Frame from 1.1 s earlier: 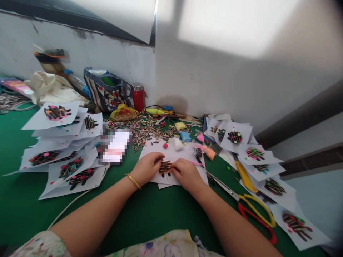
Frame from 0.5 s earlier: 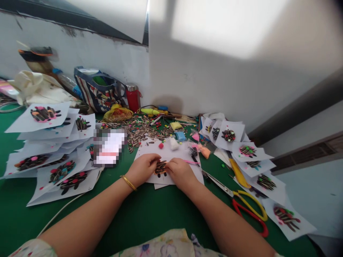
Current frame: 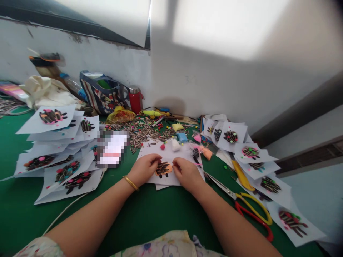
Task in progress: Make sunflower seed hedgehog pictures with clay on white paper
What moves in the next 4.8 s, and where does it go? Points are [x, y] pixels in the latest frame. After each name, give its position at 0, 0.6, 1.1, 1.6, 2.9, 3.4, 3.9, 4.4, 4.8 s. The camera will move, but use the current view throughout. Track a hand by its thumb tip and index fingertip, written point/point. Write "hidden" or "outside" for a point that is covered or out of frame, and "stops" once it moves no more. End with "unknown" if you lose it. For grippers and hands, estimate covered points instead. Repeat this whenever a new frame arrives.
striped sunflower seed: hidden hidden hidden hidden hidden hidden hidden [174, 141] [173, 161]
left hand: [158, 161]/[162, 159] [147, 153]/[149, 148] [146, 134]/[149, 131] [152, 130]/[152, 130] [146, 133]/[146, 134] [150, 130]/[148, 132] [173, 134]/[171, 131] [173, 139]/[172, 140] [176, 161]/[172, 162]
right hand: [175, 166]/[173, 165] [175, 166]/[173, 166] [175, 167]/[171, 163] [175, 167]/[171, 161] [175, 167]/[171, 161] [174, 167]/[170, 161] [175, 166]/[171, 159] [177, 162]/[176, 156] [175, 163]/[173, 161]

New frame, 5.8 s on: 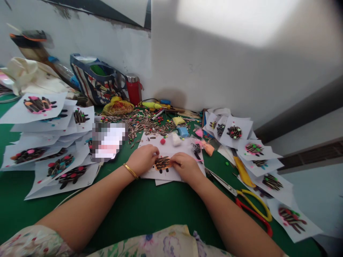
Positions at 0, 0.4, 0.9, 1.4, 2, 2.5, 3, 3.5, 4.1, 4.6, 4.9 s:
left hand: [157, 155]/[158, 156] [157, 156]/[158, 156] [156, 151]/[164, 145] [167, 164]/[172, 147] [168, 159]/[169, 145] [156, 153]/[164, 145] [157, 155]/[165, 148] [156, 155]/[165, 148] [155, 156]/[165, 150] [154, 155]/[164, 151] [148, 147]/[154, 142]
right hand: [173, 162]/[168, 164] [173, 162]/[167, 163] [177, 158]/[170, 157] [169, 162]/[165, 160] [170, 160]/[170, 158] [175, 156]/[172, 156] [172, 157]/[170, 158] [172, 158]/[169, 159] [176, 158]/[169, 152] stops

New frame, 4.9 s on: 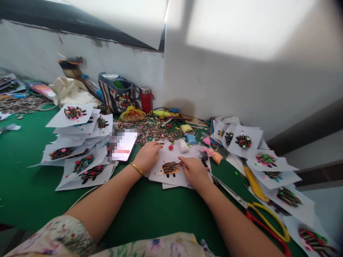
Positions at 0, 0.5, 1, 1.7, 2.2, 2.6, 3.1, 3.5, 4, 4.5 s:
left hand: [158, 151]/[164, 147] [166, 139]/[166, 138] [150, 132]/[153, 131] [153, 160]/[154, 150] [153, 148]/[156, 144] [155, 137]/[154, 133] [156, 129]/[155, 125] [156, 133]/[156, 130] [166, 132]/[166, 131] [167, 131]/[168, 131]

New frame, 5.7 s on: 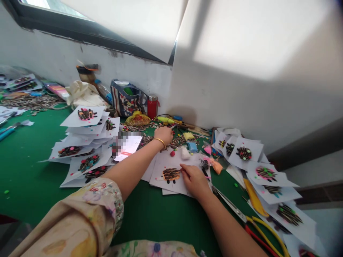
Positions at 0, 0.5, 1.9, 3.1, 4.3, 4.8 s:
striped sunflower seed: hidden [171, 158] [180, 175] [178, 176] stops
left hand: [172, 134]/[171, 136] [170, 158]/[173, 152] [167, 163]/[173, 160] [168, 165]/[172, 164] stops
right hand: [184, 171]/[179, 165] [183, 172]/[179, 165] [184, 175]/[182, 175] [181, 176]/[180, 176] stops

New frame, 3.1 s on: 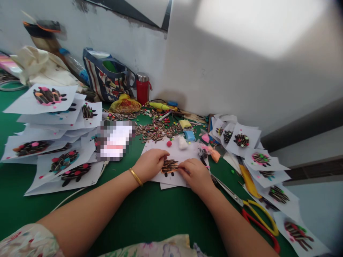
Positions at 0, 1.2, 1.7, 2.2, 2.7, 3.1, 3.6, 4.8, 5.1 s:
left hand: [164, 158]/[169, 156] [164, 158]/[170, 157] [163, 157]/[169, 155] [157, 148]/[163, 146] [167, 133]/[168, 133] [164, 129]/[163, 128] [160, 133]/[160, 132] [156, 131]/[157, 129] [152, 123]/[152, 123]
right hand: [179, 168]/[178, 168] [178, 169]/[175, 168] [179, 167]/[176, 167] [183, 163]/[180, 163] stops

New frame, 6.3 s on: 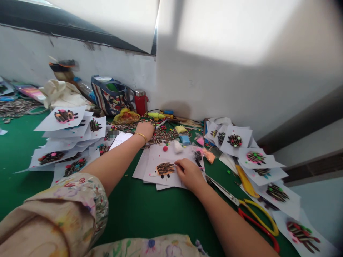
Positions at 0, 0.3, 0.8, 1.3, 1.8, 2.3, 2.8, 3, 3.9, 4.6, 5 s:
striped sunflower seed: hidden hidden hidden hidden hidden hidden [154, 143] [157, 150] [171, 167] [170, 173] [169, 172]
left hand: [153, 131]/[152, 131] [153, 131]/[153, 131] [153, 131]/[152, 130] [154, 130]/[154, 129] [152, 129]/[153, 127] [150, 133]/[154, 128] [152, 144]/[156, 139] [156, 151]/[160, 143] [168, 165]/[169, 159] [159, 161]/[163, 159] [159, 161]/[163, 160]
right hand: [177, 167]/[174, 164] [178, 167]/[174, 164] [177, 166]/[174, 164] [177, 166]/[174, 165] [177, 167]/[174, 165] [177, 167]/[174, 166] [177, 168]/[174, 166] [177, 168]/[174, 166] [176, 169]/[172, 169] [173, 173]/[171, 174] [172, 172]/[172, 174]

